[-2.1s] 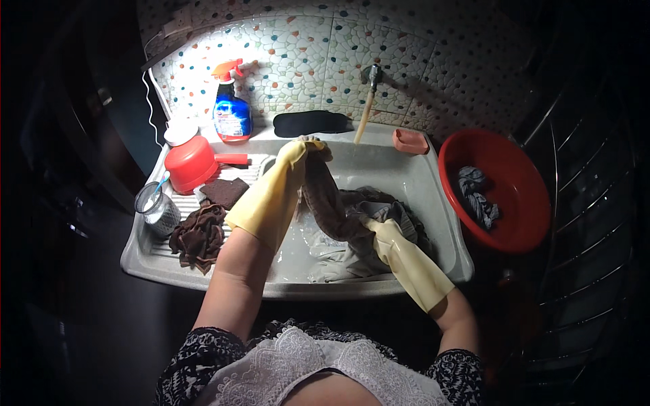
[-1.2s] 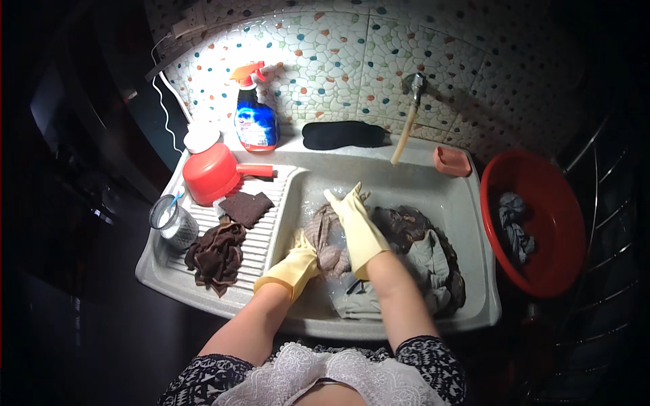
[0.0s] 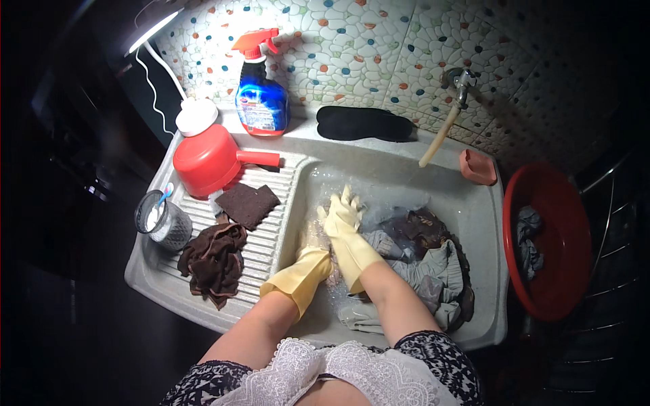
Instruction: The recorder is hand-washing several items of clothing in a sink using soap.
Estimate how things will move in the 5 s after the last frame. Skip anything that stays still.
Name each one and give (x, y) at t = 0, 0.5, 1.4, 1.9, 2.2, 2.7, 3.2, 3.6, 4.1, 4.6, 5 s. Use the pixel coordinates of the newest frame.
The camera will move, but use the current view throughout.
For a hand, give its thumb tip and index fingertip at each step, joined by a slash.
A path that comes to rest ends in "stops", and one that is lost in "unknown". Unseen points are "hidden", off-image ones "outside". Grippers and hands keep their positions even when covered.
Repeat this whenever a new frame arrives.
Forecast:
pinkish-brown plaid garment: (327, 244) (324, 251) (325, 249) (356, 194) (376, 216) (378, 216) (321, 234) (367, 246) (367, 275) (366, 274) (354, 278)
right hand: (322, 210)/(332, 201) (321, 233)/(329, 237) (320, 220)/(327, 225) (353, 138)/(357, 152) (416, 184)/(406, 194) (383, 228)/(372, 236) (372, 239)/(368, 249) (405, 174)/(365, 174) (414, 231)/(382, 205) (380, 239)/(339, 238) (352, 263)/(329, 269)

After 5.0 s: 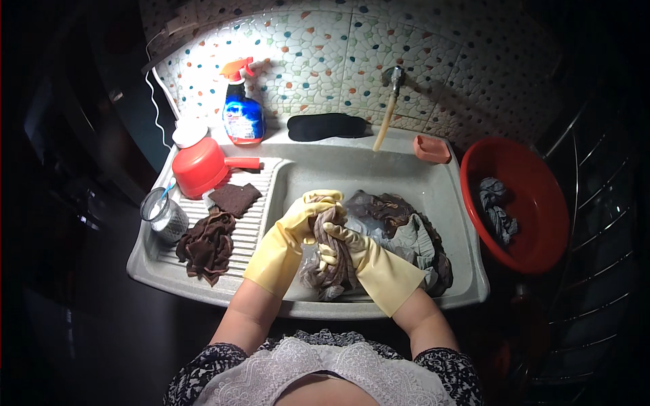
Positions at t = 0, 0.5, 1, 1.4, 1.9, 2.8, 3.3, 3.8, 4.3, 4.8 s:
pinkish-brown plaid garment: (331, 249) (324, 275) (330, 270) (325, 274) (326, 273) (358, 173) (347, 211) (359, 205) (353, 233) (378, 224)
left hand: (328, 205)/(336, 197) (324, 224)/(316, 224) (333, 211)/(325, 223) (328, 210)/(322, 219) (327, 210)/(324, 217) (319, 195)/(345, 202) (320, 191)/(329, 190) (337, 206)/(328, 207) (325, 195)/(309, 201) (298, 180)/(318, 185)
right hand: (326, 233)/(309, 243) (304, 247)/(314, 248) (308, 245)/(297, 228) (294, 257)/(287, 238) (281, 241)/(279, 223) (378, 144)/(373, 145) (339, 221)/(339, 213) (367, 199)/(367, 192) (328, 224)/(337, 223) (336, 235)/(333, 233)

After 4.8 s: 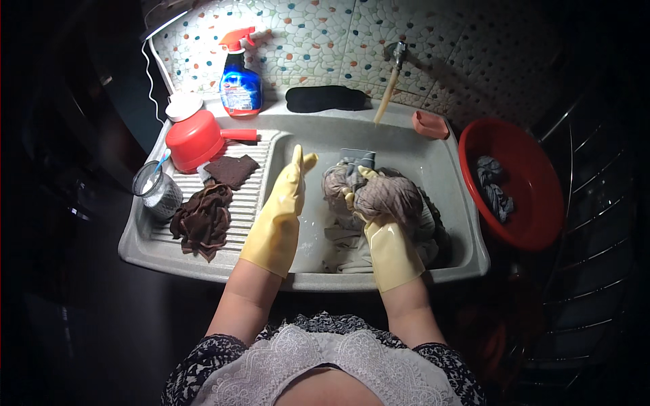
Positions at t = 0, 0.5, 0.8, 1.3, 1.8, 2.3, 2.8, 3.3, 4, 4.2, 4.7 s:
pinkish-brown plaid garment: (378, 195) (351, 201) (351, 205) (349, 218) (332, 227) (317, 239) (368, 203) (493, 198) (505, 215) stops
light gray drawstring shorts: (355, 252) (355, 252) (355, 252) (355, 252) (355, 252) (355, 252) (355, 252) (355, 252) (355, 252) (355, 252) (389, 236)
brownish soap bar: (403, 229) (403, 229) (403, 229) (403, 229) (403, 229) (403, 229) (403, 229) (403, 229) (397, 231) (396, 231) (430, 218)
left hand: (296, 150)/(316, 156) (330, 173)/(347, 176) (327, 168)/(333, 172) (317, 159)/(315, 167) (316, 168)/(317, 181) (297, 219)/(298, 212) (300, 163)/(302, 174) (301, 172)/(304, 182) (309, 172)/(311, 181) (314, 178)/(315, 187) (340, 199)/(331, 204)
right hand: (335, 207)/(332, 205) (349, 227)/(335, 231) (348, 229)/(334, 233) (319, 232)/(308, 221) (309, 223)/(303, 222) (300, 221)/(302, 220) (379, 214)/(386, 212) (525, 185)/(519, 189) (389, 226)/(410, 216) (388, 232)/(404, 217) (420, 202)/(417, 199)

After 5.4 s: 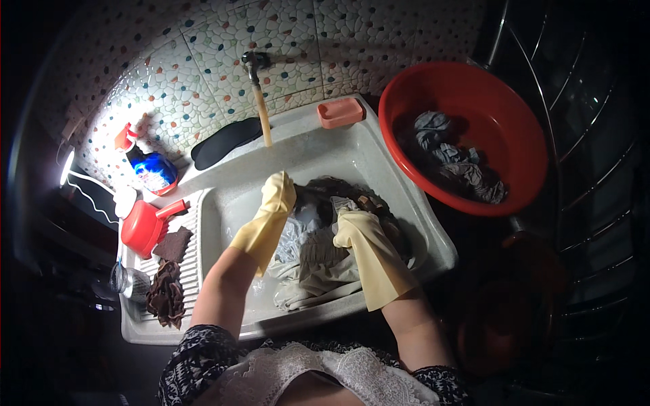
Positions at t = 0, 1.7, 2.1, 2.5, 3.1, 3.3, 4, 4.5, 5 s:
light gray drawstring shorts: (320, 266) (289, 250) (314, 244) (332, 242) (337, 236) (336, 237) (332, 236) (333, 237) (328, 239)
brownish soap bar: hidden (372, 215) (364, 202) (357, 211) (339, 232) (342, 243) (331, 225) (361, 213) (303, 254)
pale blue garment: (295, 228) (346, 247) stops
left hand: (304, 176)/(300, 180) (241, 209)/(248, 210) (277, 235)/(276, 234) (299, 265)/(291, 266) (284, 265)/(283, 263) (294, 263)/(288, 263) (300, 264)/(291, 269) (292, 255)/(283, 266) (283, 252)/(280, 253)
right hand: (357, 239)/(361, 223) (359, 197)/(373, 175) (367, 185)/(378, 167) (361, 184)/(356, 183) (339, 207)/(342, 202) (337, 231)/(347, 223) (337, 213)/(350, 205) (359, 201)/(373, 193) (303, 239)/(315, 240)

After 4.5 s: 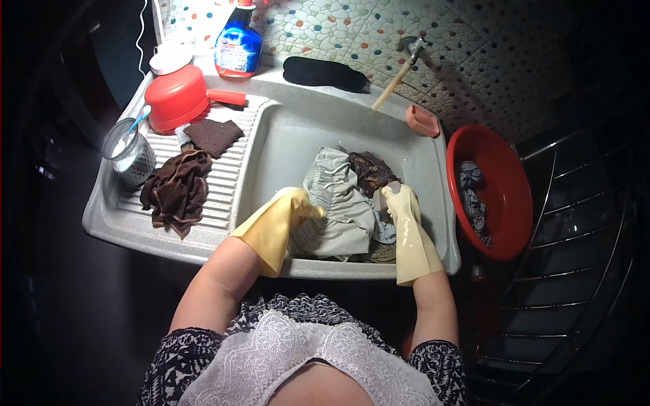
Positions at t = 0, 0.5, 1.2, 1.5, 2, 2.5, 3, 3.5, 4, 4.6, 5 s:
light gray drawstring shorts: (335, 206) (322, 205) (332, 207) (332, 206) (332, 207) (325, 211) (331, 206) (361, 182) (338, 207) (330, 210) (341, 208)
brownish soap bar: (384, 199) (331, 212) (370, 210) (366, 216) (346, 193) (323, 194) (369, 190) (411, 181) (374, 178) (341, 193) (378, 185)
left hand: (324, 208)/(304, 214) (300, 200)/(291, 200) (306, 207)/(299, 210) (300, 214)/(295, 215) (302, 208)/(298, 208) (307, 200)/(305, 200) (319, 179)/(318, 179) (405, 110)/(405, 113) (327, 200)/(318, 200) stops
right hand: (387, 189)/(398, 188) (339, 198)/(344, 204) (364, 205)/(373, 203) (364, 209)/(370, 210) (345, 186)/(353, 186) (329, 183)/(337, 182) (373, 180)/(380, 183) (424, 178)/(420, 187) (387, 174)/(387, 175) (356, 183)/(362, 182) (368, 174)/(379, 178)

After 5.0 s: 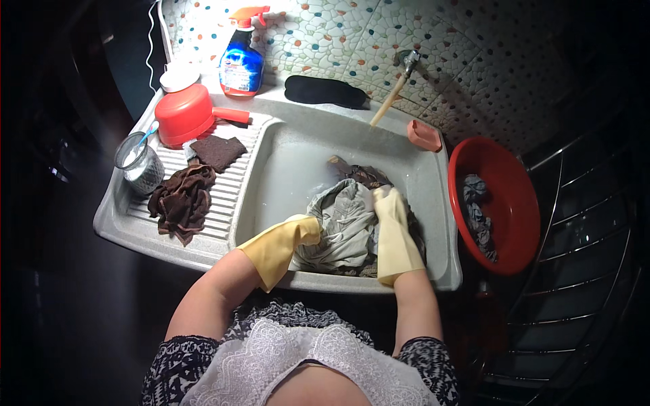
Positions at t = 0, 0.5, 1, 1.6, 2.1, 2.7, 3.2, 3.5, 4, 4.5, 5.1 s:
light gray drawstring shorts: (340, 223) (339, 223) (332, 224) (335, 226) (327, 226) (324, 227) (327, 216) (314, 222) stops
brownish soap bar: (378, 200) (382, 188) (360, 190) (354, 196) (346, 220) (348, 191) (349, 164) (329, 178) (317, 176) (328, 170) (309, 183)
left hand: (323, 214)/(318, 213) (349, 197)/(342, 194) (320, 231)/(316, 227) (323, 250)/(318, 248) (300, 237)/(286, 244) (312, 207)/(313, 208) (304, 177)/(309, 177) (306, 165)/(317, 169) (302, 159)/(325, 167) (301, 159)/(312, 162) (299, 163)/(311, 173)
right hand: (367, 189)/(379, 193) (393, 178)/(392, 185) (370, 182)/(369, 184) (356, 191)/(369, 189) (352, 220)/(351, 205) (351, 232)/(355, 205) (342, 177)/(357, 163) (313, 189)/(333, 172) (319, 185)/(332, 172) (330, 175)/(335, 166) (308, 190)/(313, 178)

